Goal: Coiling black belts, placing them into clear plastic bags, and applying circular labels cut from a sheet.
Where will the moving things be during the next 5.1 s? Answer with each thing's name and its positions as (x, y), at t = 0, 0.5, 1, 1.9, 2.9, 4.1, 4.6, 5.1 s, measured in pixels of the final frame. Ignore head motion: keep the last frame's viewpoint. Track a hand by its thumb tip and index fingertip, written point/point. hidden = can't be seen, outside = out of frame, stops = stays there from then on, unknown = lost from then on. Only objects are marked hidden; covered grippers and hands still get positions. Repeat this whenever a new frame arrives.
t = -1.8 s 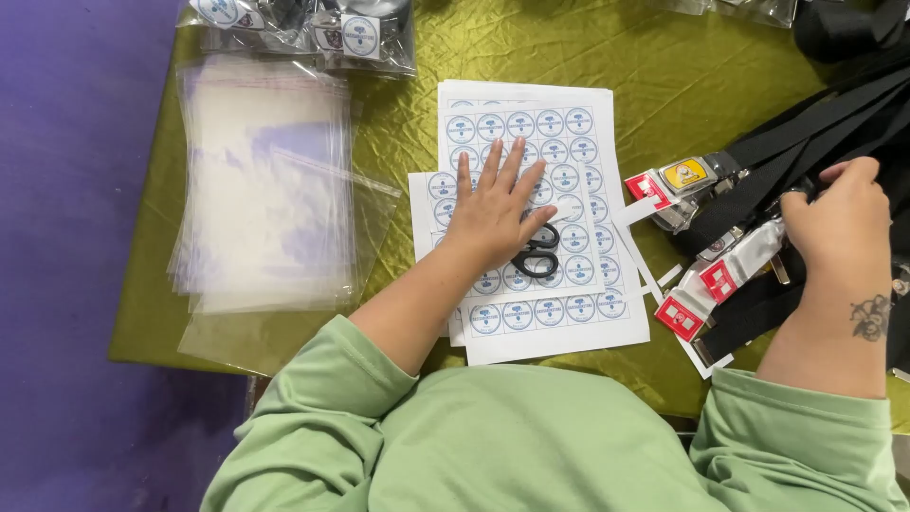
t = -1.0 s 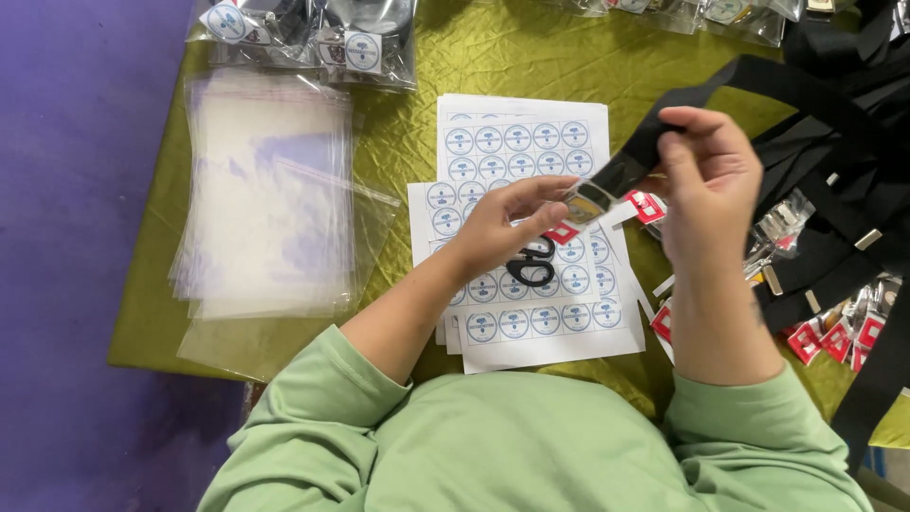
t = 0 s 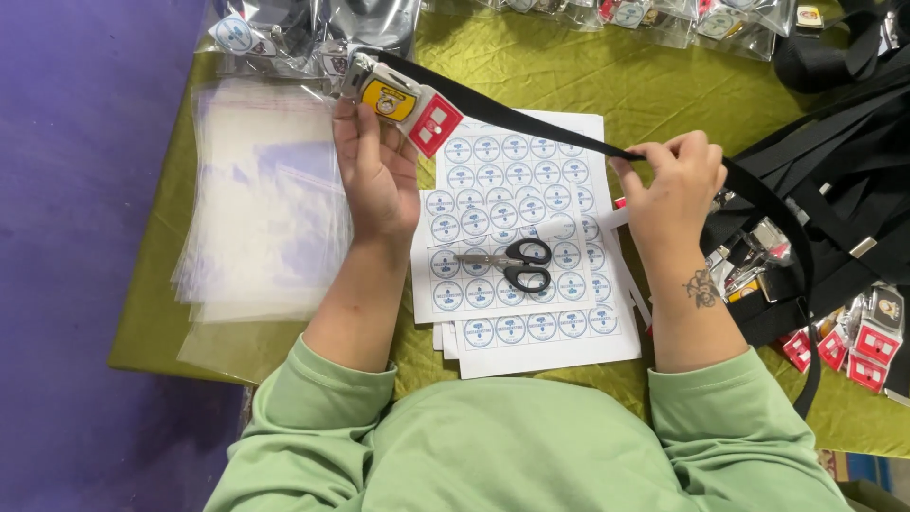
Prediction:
black belt with yellow buckle and red tag: (583, 142) (553, 73) (546, 109) (547, 122) (514, 117) (471, 116) (570, 106) (556, 101)
left hand: (365, 111)/(359, 95) (510, 162)/(497, 143) (482, 155)/(417, 113) (509, 170)/(485, 104) (313, 116)/(305, 105) (365, 114)/(363, 92) (496, 196)/(508, 170) (522, 199)/(495, 127)
right hand: (616, 162)/(635, 158) (605, 158)/(622, 165) (592, 174)/(598, 173) (573, 185)/(579, 182) (732, 147)/(721, 138) (579, 225)/(573, 191) (590, 186)/(593, 178) (587, 196)/(580, 163)

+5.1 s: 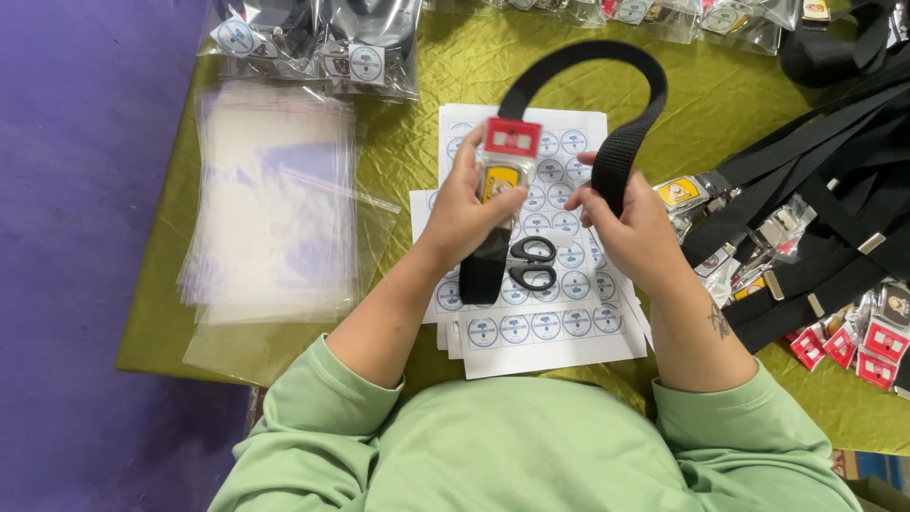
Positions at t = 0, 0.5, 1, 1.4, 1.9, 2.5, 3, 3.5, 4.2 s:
black belt with yellow buckle and red tag: (555, 100) (529, 91) (501, 124) (511, 137) (536, 153) (545, 154) (547, 176) (524, 187) (515, 210)
left hand: (521, 198)/(493, 126) (477, 149)/(474, 125) (514, 175)/(517, 145) (492, 154)/(489, 139) (437, 137)/(430, 135) (522, 218)/(524, 201) (528, 196)/(549, 159) (529, 211)/(535, 191) (538, 206)/(546, 176)
right hand: (587, 194)/(579, 161) (700, 130)/(707, 73) (550, 123)/(563, 76) (532, 221)/(528, 205) (603, 223)/(606, 197) (617, 198)/(605, 173) (581, 200)/(572, 185) (611, 191)/(623, 150) (552, 208)/(593, 150)

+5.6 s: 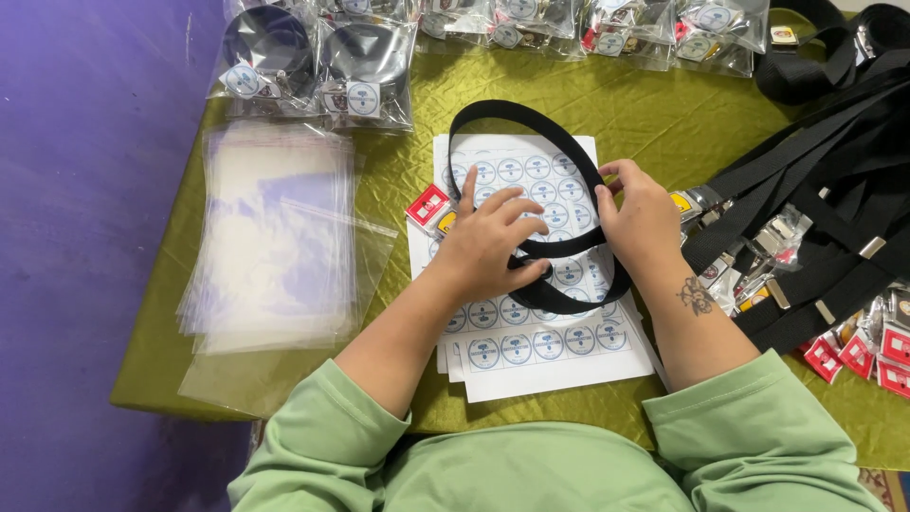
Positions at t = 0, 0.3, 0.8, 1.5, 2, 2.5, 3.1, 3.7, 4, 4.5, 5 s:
black belt with yellow buckle and red tag: (540, 228) (535, 206) (524, 214) (531, 230) (534, 234) (545, 214) (548, 219) (539, 211) (540, 205) (538, 177) (540, 177)
left hand: (543, 260)/(542, 237) (525, 209)/(511, 207) (462, 188)/(449, 192) (500, 201)/(495, 173) (524, 246)/(482, 176) (494, 218)/(480, 177) (467, 184)/(462, 153) (462, 202)/(463, 154) (456, 195)/(451, 152) (502, 201)/(477, 160) (495, 207)/(479, 166)
right hand: (600, 192)/(603, 175) (613, 190)/(612, 171) (606, 207)/(601, 193) (564, 219)/(556, 183) (538, 229)/(576, 213) (575, 207)/(567, 197) (573, 199)/(584, 191) (581, 203)/(573, 185) (540, 256)/(548, 236) (558, 246)/(552, 246) (620, 275)/(600, 272)

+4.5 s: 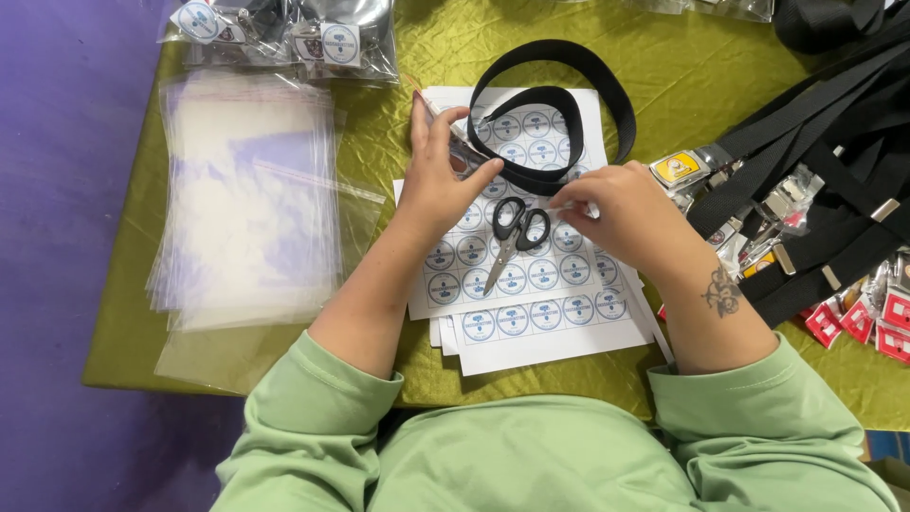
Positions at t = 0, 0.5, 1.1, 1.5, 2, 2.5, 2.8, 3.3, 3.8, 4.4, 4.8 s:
black belt with yellow buckle and red tag: (540, 135) (542, 135) (539, 135) (540, 135) (538, 136) (544, 122) (542, 119) (541, 117) (542, 121) (545, 141) (589, 133)
long white paper strip: (660, 338) (660, 338) (660, 338) (663, 370) (665, 399) stops
left hand: (500, 163)/(472, 116) (492, 169)/(475, 123) (491, 170)/(476, 124) (491, 171)/(476, 124) (478, 166)/(463, 115) (479, 156)/(456, 104) (478, 160)/(458, 106) (474, 164)/(456, 106) (478, 161)/(460, 107) (463, 166)/(457, 101) (456, 163)/(448, 103)
right hand: (560, 212)/(553, 212) (625, 242)/(602, 239) (664, 254)/(637, 224) (695, 279)/(700, 309) (609, 228)/(610, 203) (487, 98)/(506, 102) (488, 134)/(497, 119) (526, 158)/(509, 152) (500, 172)/(488, 158) (543, 192)/(545, 190) (630, 130)/(644, 138)

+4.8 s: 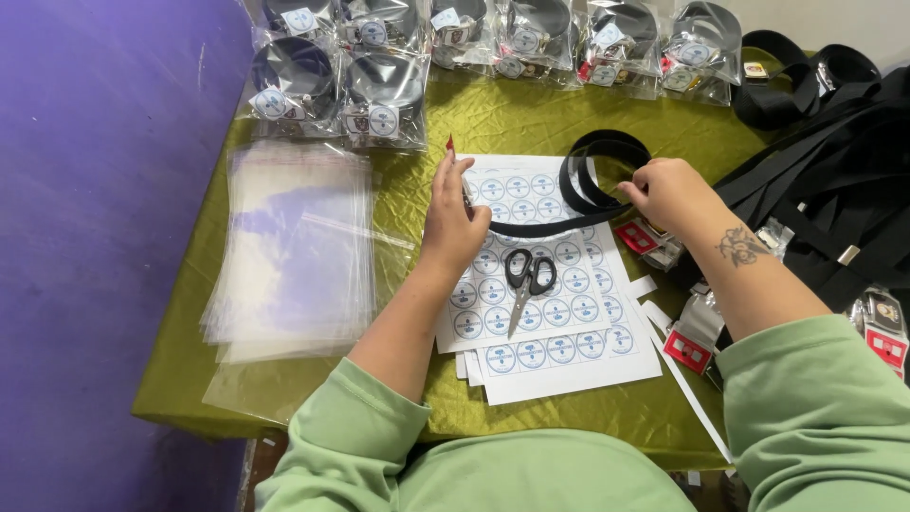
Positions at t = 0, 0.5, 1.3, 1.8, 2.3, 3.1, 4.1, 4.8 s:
black belt with yellow buckle and red tag: (590, 188) (545, 200) (539, 202) (542, 202) (573, 191) (532, 204) (542, 193) (543, 212)
left hand: (479, 211)/(474, 163) (488, 219)/(485, 175) (488, 220)/(493, 182) (487, 224)/(499, 190) (476, 225)/(496, 188) (492, 217)/(490, 173) (510, 238)/(516, 225) (480, 218)/(485, 209)
right hand: (624, 187)/(636, 194) (559, 188)/(567, 183) (567, 223)/(551, 215) (591, 213)/(595, 187) (630, 179)/(621, 158) (554, 177)/(573, 144) (526, 235)/(529, 229) (562, 247)/(579, 236)

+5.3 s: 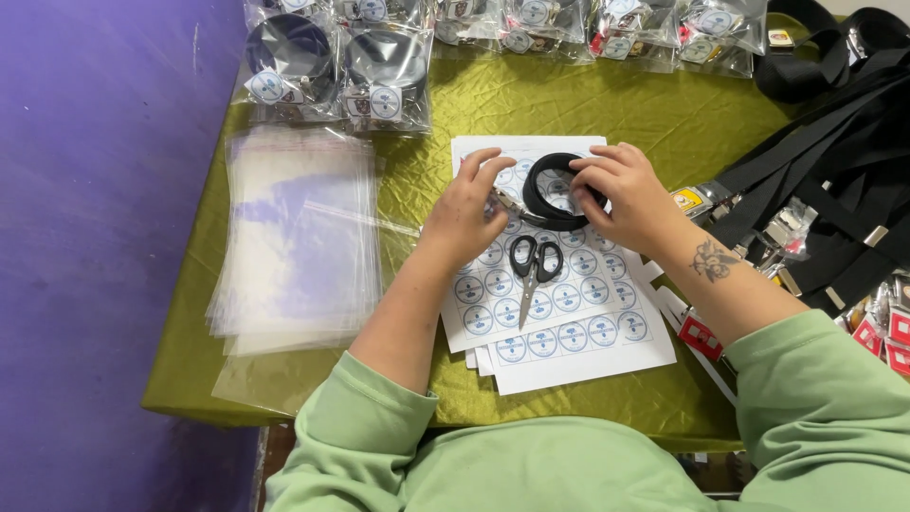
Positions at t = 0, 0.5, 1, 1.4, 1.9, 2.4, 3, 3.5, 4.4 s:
black belt with yellow buckle and red tag: (552, 195) (552, 195) (545, 192) (559, 173) (568, 172) (577, 165) (599, 152) (607, 142) (606, 147)
clear plastic bag: (317, 309) (317, 309) (317, 309) (317, 309) (317, 309) (354, 295) (478, 229) (498, 208) (597, 174)
left hand: (498, 215)/(517, 167) (471, 193)/(473, 153) (481, 183)/(464, 160) (474, 180)/(467, 157) (331, 188)/(302, 169) (406, 270)/(387, 236) (566, 262)/(559, 209) (554, 248)/(564, 247) (582, 255)/(582, 256)
right hand: (577, 195)/(578, 191) (584, 196)/(587, 176) (547, 225)/(555, 210) (572, 191)/(580, 187) (578, 186)/(588, 182) (592, 180)/(601, 178) (607, 169)/(616, 168) (620, 158)/(624, 160) (619, 159)/(621, 157)

